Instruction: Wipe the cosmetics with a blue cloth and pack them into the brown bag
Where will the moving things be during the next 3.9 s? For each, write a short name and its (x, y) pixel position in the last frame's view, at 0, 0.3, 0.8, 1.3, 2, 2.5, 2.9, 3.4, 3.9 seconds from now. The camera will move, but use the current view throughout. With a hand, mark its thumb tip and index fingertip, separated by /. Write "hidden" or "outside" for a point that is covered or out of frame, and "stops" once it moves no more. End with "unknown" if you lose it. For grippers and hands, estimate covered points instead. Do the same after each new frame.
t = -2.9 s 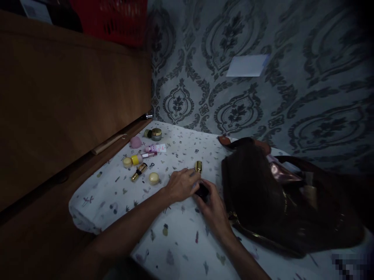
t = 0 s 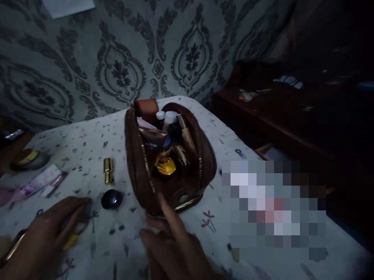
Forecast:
blue cloth: (86, 212) (68, 218) (103, 205) (104, 204) (97, 208) (84, 213) (83, 212) outside (35, 236)
round black compact: (112, 199) (112, 199) (114, 202) (116, 204) (108, 208) (102, 210) (100, 213) (102, 206) (98, 204)
small jar with yellow lid: (74, 236) (79, 230) (67, 225) stops
left hand: (78, 209)/(89, 203) (78, 205)/(87, 200) (103, 207)/(110, 190) (98, 205)/(110, 200) (89, 208)/(102, 197) (86, 211)/(94, 200) (79, 211)/(91, 208) (18, 234)/(34, 224) (27, 252)/(44, 232)
right hand: (154, 243)/(143, 213) (149, 270)/(117, 267) (115, 204)/(112, 182) (110, 210)/(105, 190) (99, 220)/(102, 201) (86, 226)/(102, 198) (88, 229)/(94, 203) (102, 217)/(95, 199) (108, 214)/(98, 199)

